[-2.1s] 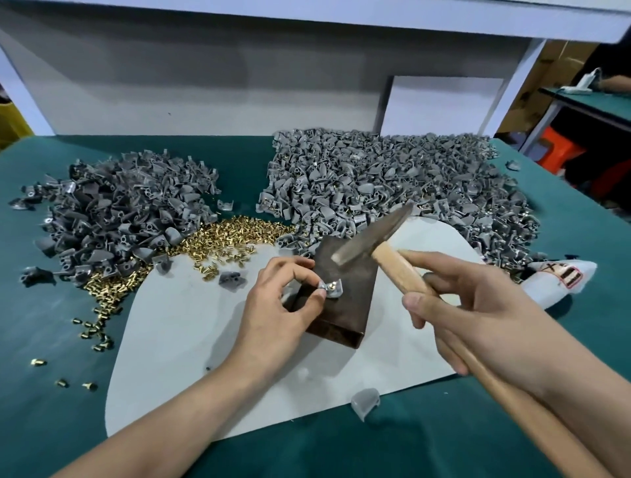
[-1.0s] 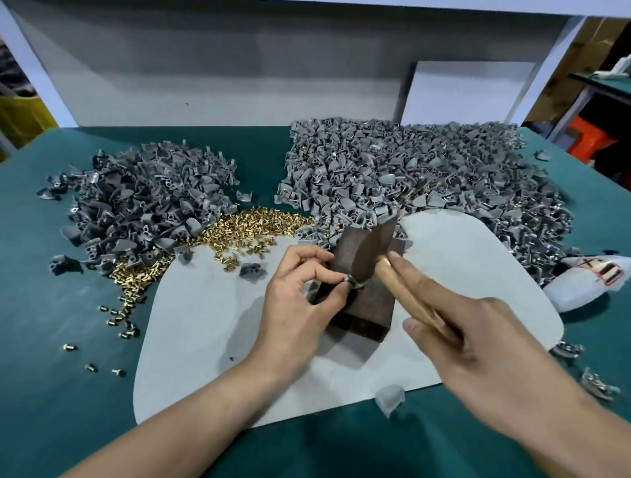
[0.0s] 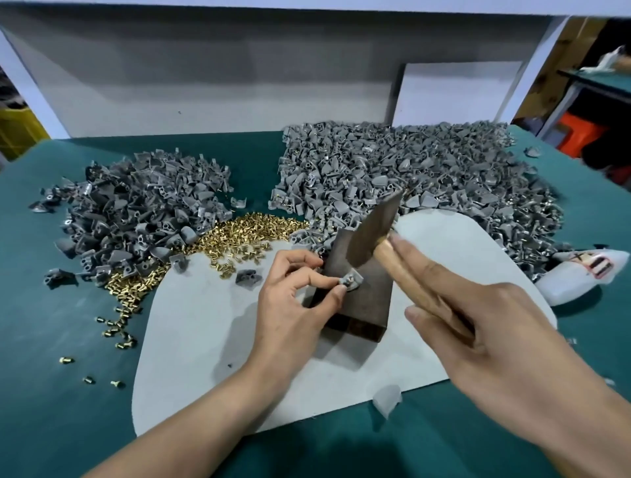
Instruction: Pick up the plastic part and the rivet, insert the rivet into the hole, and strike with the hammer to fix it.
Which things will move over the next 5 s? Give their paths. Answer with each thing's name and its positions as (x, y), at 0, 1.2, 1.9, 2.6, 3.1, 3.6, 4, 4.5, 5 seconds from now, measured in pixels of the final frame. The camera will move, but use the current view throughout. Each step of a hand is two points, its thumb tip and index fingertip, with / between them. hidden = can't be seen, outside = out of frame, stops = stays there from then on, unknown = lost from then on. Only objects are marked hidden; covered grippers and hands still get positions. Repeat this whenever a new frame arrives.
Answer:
wooden-handled hammer: (410, 281) (440, 290) (425, 258) (409, 263) (470, 285) (463, 301) (464, 302) (466, 301) (464, 293)
grey plastic part with rivet: (351, 280) (343, 270) (345, 275) (346, 276) (333, 263) (424, 171) (454, 193) (475, 193) hidden
left hand: (345, 287)/(343, 288) (335, 274)/(337, 277) (336, 282)/(337, 277) (336, 281)/(339, 278) (326, 271)/(325, 271) (415, 173)/(426, 164) (448, 187)/(458, 185) (467, 187)/(477, 189) (279, 187)/(278, 166)
right hand: (397, 312)/(381, 236) (417, 252)/(409, 238) (408, 282)/(383, 217) (395, 280)/(379, 199) (443, 248)/(436, 219) (439, 266)/(436, 243) (437, 263)/(434, 240) (438, 262)/(429, 242) (438, 268)/(435, 244)

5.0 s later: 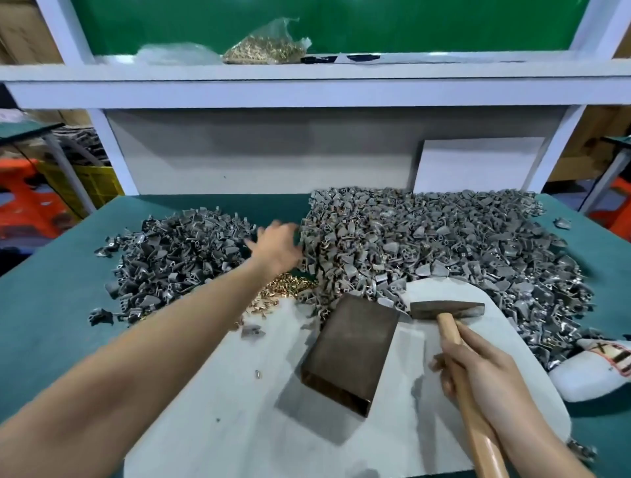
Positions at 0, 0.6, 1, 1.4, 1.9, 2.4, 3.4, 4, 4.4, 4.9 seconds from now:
wooden-handled hammer: (460, 375) (439, 381) (430, 438) stops
grey plastic part: hidden hidden hidden hidden (291, 257) (354, 346) (359, 350) (356, 349) (354, 348) (351, 346)
brass rivet: hidden hidden hidden hidden hidden hidden (365, 345) (367, 338) (370, 324) (357, 345)
left hand: (295, 247)/(297, 228) (255, 247)/(247, 250) (225, 250)/(221, 253) (229, 246)/(218, 245) (282, 263)/(297, 235) (346, 334)/(356, 331) (350, 343)/(350, 343) (348, 346)/(349, 325) (382, 335)/(385, 325) (342, 348)/(345, 336)
right hand: (439, 342)/(436, 317) (431, 331)/(424, 307) (268, 315)/(265, 307) (269, 303)/(263, 299) (316, 290)/(306, 285) (361, 339)/(357, 335) (367, 343)/(361, 341) (368, 338)/(367, 339) (382, 330)/(372, 328) (360, 342)/(355, 343)

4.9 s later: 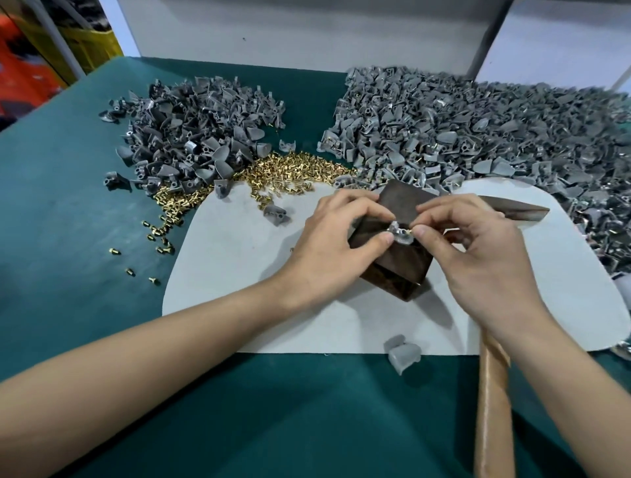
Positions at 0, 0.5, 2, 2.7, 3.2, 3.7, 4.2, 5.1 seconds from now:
left hand: (389, 234)/(395, 222) (392, 231)/(395, 230) (395, 234)/(405, 213) (399, 233)/(406, 212) (397, 236)/(403, 213) (397, 235)/(402, 217) stops

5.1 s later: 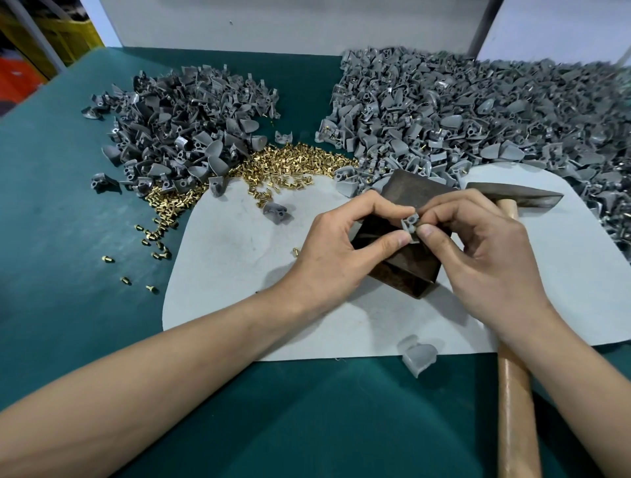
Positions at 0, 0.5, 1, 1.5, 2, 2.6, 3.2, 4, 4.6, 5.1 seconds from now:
wooden-handled hammer: (511, 357) (511, 357) (511, 357) (511, 283) (565, 268) (550, 227) (525, 230) (518, 226) (532, 209) (608, 163)
left hand: (410, 233)/(415, 213) (408, 235)/(415, 216) (410, 239)/(415, 220) (400, 234)/(389, 223) (393, 233)/(386, 224) (399, 229)/(400, 228) (396, 229)/(399, 228) (400, 230)/(406, 227) stops
right hand: (417, 228)/(416, 229) (414, 228)/(414, 229) (414, 229)/(415, 228) (476, 245)/(518, 244) (526, 252)/(510, 252) (497, 246)/(501, 164) (469, 234)/(451, 168) (467, 248)/(445, 181) (479, 236)/(455, 168) (582, 172)/(565, 89)

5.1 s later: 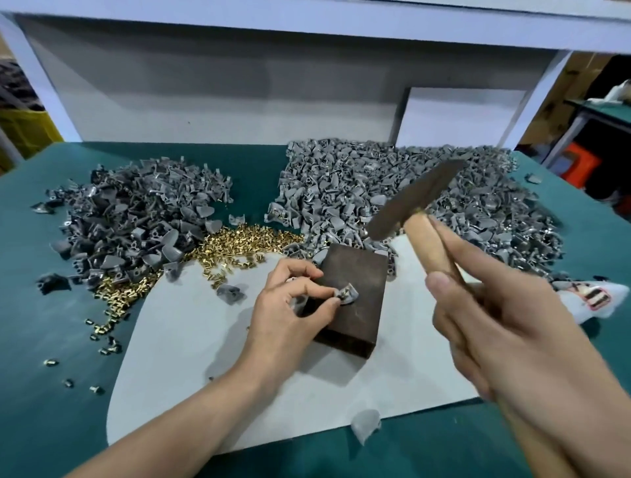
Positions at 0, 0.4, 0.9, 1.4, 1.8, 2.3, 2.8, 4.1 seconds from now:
wooden-handled hammer: (440, 266) (449, 298) (437, 307) (431, 310) (447, 304) (465, 305) (458, 310) (433, 322)
grey plastic part: (347, 294) (346, 274) (378, 289) (392, 302) (386, 301) hidden hidden hidden
brass rivet: (346, 291) (345, 272) (378, 281) (388, 292) (383, 293) hidden hidden hidden
left hand: (341, 302)/(343, 301) (337, 277)/(338, 277) (374, 281)/(381, 286) (383, 296)/(388, 301) (375, 304)/(370, 306) (317, 197)/(309, 174) (223, 217)/(230, 221) (225, 269)/(232, 268)
right hand: (440, 263)/(418, 208) (438, 264)/(431, 261) (430, 274)/(424, 281) (415, 276)/(424, 305) (437, 271)/(425, 266) (454, 270)/(448, 270) (447, 273)/(443, 283) (415, 295)/(440, 249)

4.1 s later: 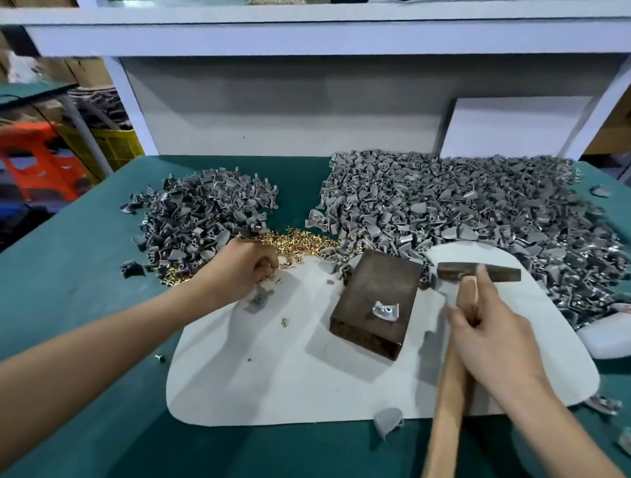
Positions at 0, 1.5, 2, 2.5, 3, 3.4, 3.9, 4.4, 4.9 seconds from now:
wooden-handled hammer: (461, 330) (429, 389) stops
left hand: (266, 267)/(273, 267) (377, 306)/(379, 283) (372, 304)/(373, 303) (373, 304)/(371, 305) (377, 307)/(373, 306) (376, 306)/(381, 305) (374, 303)/(379, 303) (374, 303)/(380, 305) (374, 307)/(376, 309)
right hand: (446, 303)/(475, 259) (393, 302)/(389, 303) (380, 302)/(381, 308) (384, 307)/(380, 311) (380, 309)/(380, 314) (382, 311)/(381, 314) (384, 309)/(383, 311) (386, 310)/(385, 309) (389, 311)/(386, 312)

